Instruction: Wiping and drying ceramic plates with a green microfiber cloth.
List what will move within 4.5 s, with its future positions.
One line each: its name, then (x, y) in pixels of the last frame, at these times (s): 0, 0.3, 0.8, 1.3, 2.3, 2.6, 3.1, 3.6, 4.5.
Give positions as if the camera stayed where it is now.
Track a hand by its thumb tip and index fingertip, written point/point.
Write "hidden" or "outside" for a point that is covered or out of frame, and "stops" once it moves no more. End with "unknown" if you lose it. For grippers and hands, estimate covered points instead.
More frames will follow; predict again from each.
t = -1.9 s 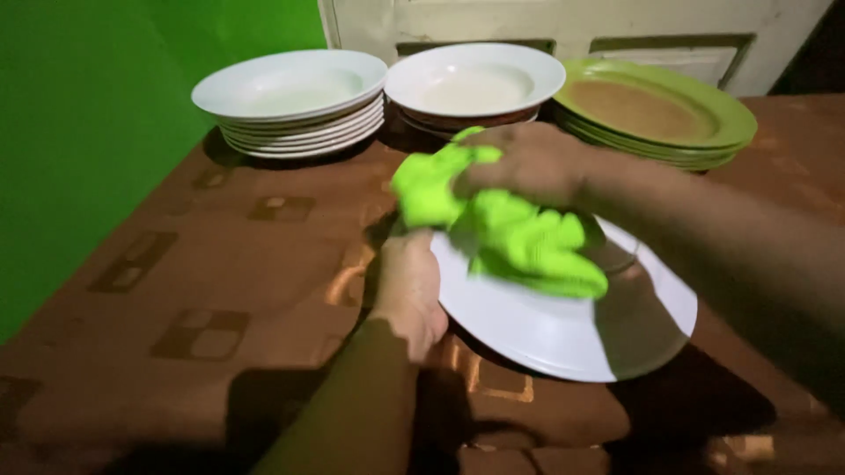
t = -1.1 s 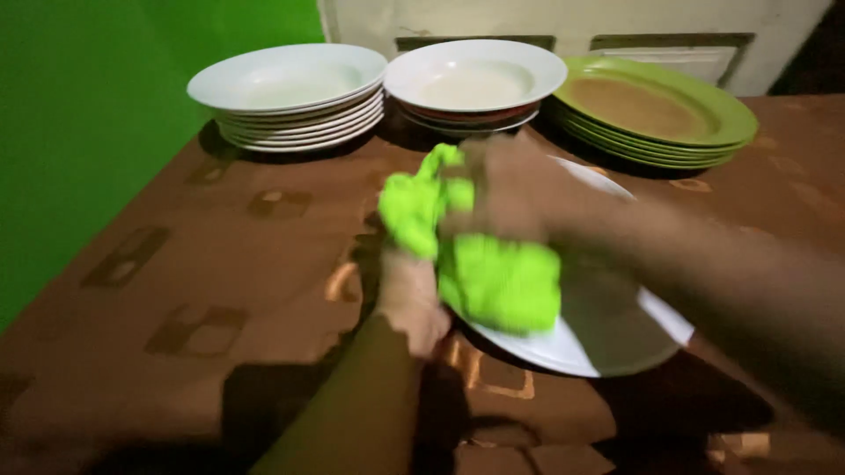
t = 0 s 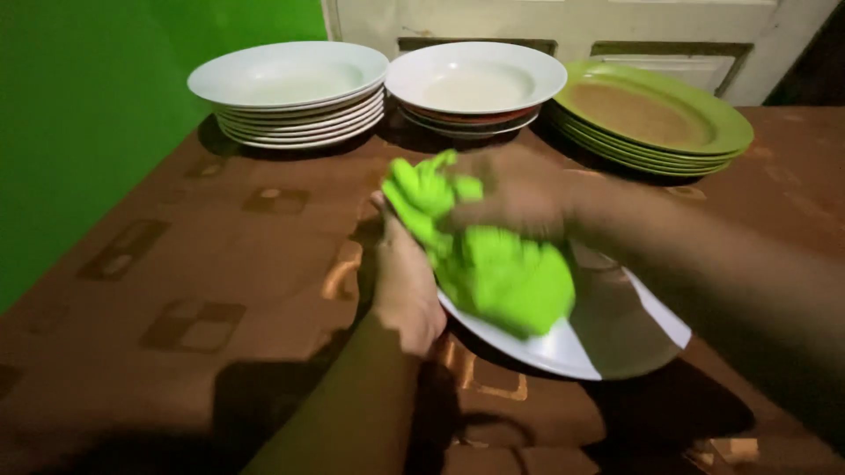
white ceramic plate: (554, 270) (548, 249) (542, 254) (551, 258) (556, 261) (551, 261) (557, 251) (559, 282) (544, 249)
green microfiber cloth: (482, 248) (575, 354) (580, 182) (609, 201) (495, 238) (606, 195) (480, 273) (481, 252) (673, 274)
left hand: (375, 195)/(431, 199) (414, 187)/(431, 194) (412, 209)/(419, 199) (417, 208)/(429, 203) (419, 221)/(433, 195) (414, 206)/(431, 207) (398, 193)/(432, 200) (383, 178)/(446, 185) (431, 203)/(426, 194)
right hand: (456, 210)/(467, 193) (595, 384)/(566, 329) (580, 153)/(561, 156) (587, 168)/(577, 177) (462, 221)/(462, 164) (606, 167)/(591, 175) (480, 298)/(472, 206) (471, 201)/(486, 168) (688, 282)/(663, 231)

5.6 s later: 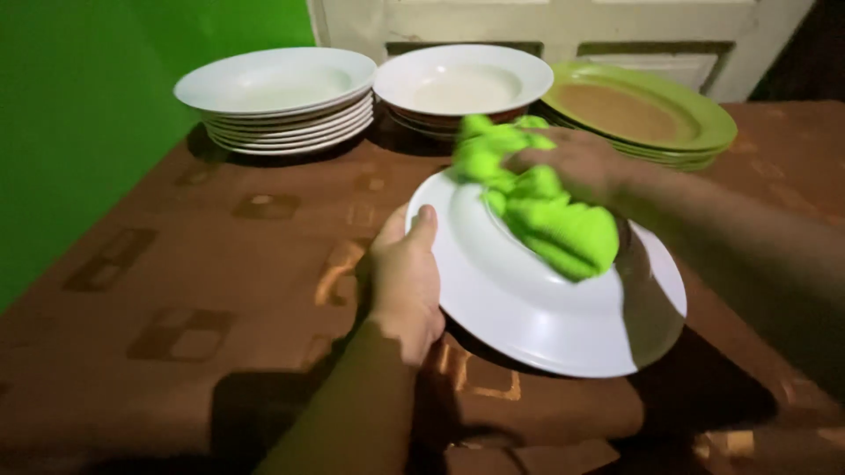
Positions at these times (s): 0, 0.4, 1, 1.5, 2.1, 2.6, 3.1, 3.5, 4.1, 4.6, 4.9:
white ceramic plate: (545, 269) (535, 260) (550, 273) (541, 259) (549, 273) (546, 266) (540, 246) (498, 105) (503, 252) (522, 266) (530, 261)
green microfiber cloth: (531, 198) (611, 265) (488, 189) (679, 303) (508, 216) (601, 261) (687, 222) (696, 101) (510, 252) (594, 203) (626, 198)
left hand: (421, 206)/(418, 198) (425, 206)/(425, 201) (369, 199)/(436, 206) (417, 202)/(427, 198) (412, 214)/(431, 203) (419, 207)/(426, 198) (395, 184)/(413, 169) (285, 99)/(349, 116) (372, 221)/(399, 227) (399, 248)/(403, 227) (405, 246)/(401, 234)
right hand: (510, 183)/(511, 159) (617, 255)/(633, 215) (479, 170)/(481, 170) (707, 319)/(662, 272) (480, 201)/(478, 170) (591, 260)/(589, 212) (706, 152)/(686, 165) (735, 84)/outside (441, 284)/(415, 211) (559, 155)/(589, 155) (616, 143)/(637, 134)

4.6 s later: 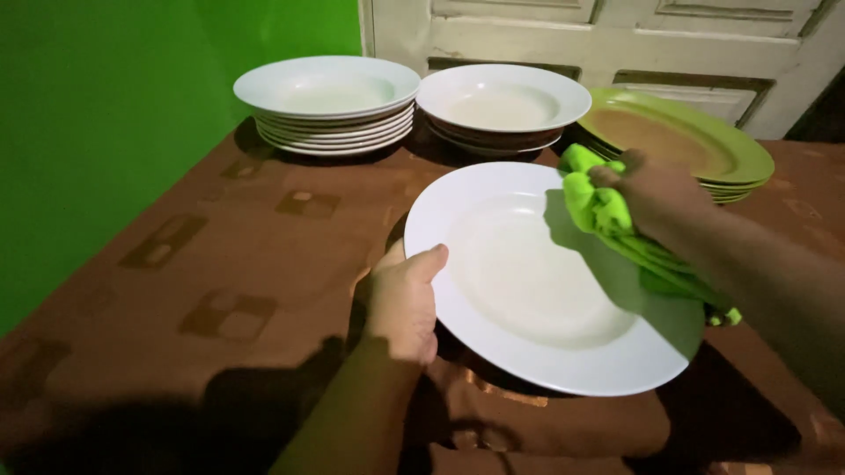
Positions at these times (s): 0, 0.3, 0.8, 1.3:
white ceramic plate: (549, 278) (558, 274) (537, 253) (533, 267)
green microfiber cloth: (623, 224) (656, 223) (718, 252) (538, 201)
left hand: (437, 250)/(439, 231) (443, 248)/(438, 237) (420, 238)/(422, 254) (425, 257)/(422, 259)
right hand: (592, 175)/(621, 178) (649, 168)/(671, 161) (729, 199)/(723, 175) (503, 235)/(513, 175)

